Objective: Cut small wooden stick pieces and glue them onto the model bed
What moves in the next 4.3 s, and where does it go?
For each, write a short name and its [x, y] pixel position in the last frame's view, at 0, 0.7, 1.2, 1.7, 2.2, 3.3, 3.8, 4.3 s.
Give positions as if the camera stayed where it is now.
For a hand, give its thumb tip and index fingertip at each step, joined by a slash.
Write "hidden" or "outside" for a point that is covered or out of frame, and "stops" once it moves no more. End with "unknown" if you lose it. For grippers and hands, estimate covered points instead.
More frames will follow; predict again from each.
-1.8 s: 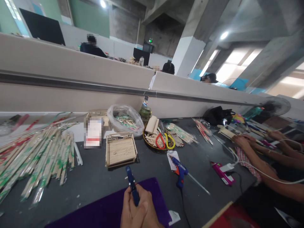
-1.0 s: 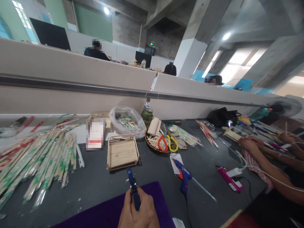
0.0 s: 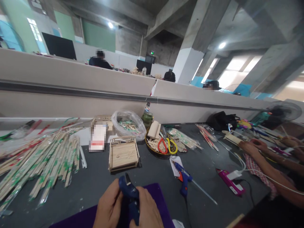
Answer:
left hand: [126, 189]/[128, 193] [124, 190]/[127, 198] [124, 193]/[126, 198] [122, 193]/[127, 188] [121, 197]/[123, 183] [122, 191]/[126, 185] [127, 188]/[127, 192] unknown

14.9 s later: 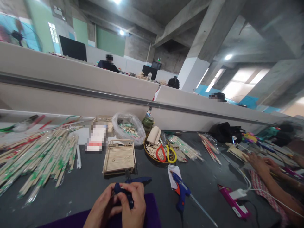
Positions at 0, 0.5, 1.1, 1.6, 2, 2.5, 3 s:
dark blue cutting pliers: [127, 189] [124, 190] [126, 192] [125, 190] [125, 190] [131, 193] [125, 208]
short wooden stick: hidden [120, 187] [126, 188] [122, 194] [117, 190] [111, 186] [113, 185]
left hand: [114, 188]/[121, 187] [119, 191]/[119, 190] [116, 194]/[117, 182] [122, 196]/[126, 195] [119, 191]/[120, 193] [113, 185]/[113, 190] [115, 187]/[116, 188]
right hand: [123, 192]/[120, 189] [127, 192]/[121, 185] [132, 185]/[128, 194] [128, 190]/[124, 198] [128, 227]/[135, 181] [140, 216]/[138, 181] outside/[133, 193]

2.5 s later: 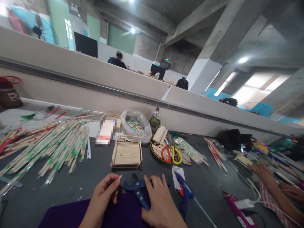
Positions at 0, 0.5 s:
dark blue cutting pliers: [138, 187] [133, 200]
right hand: [145, 209]/[144, 177] outside/[138, 187]

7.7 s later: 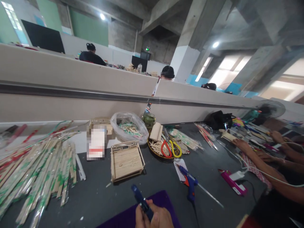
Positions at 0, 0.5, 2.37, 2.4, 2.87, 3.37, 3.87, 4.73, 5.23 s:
dark blue cutting pliers: [142, 202] [143, 209] [141, 217] stops
short wooden stick: hidden hidden hidden hidden [93, 182] [97, 183] [102, 183] [113, 184] [120, 185]
tiny wooden stick offcut: hidden [98, 176] hidden hidden hidden hidden [155, 160] hidden hidden
wooden stick model bed: [127, 162] [127, 162] [127, 162] [127, 162] [127, 162] [127, 162] [127, 162] [133, 160] [133, 161]
right hand: [148, 213]/[143, 206] outside/[150, 206] [118, 176]/[117, 175] [115, 176]/[115, 174] [99, 177]/[103, 172] unknown

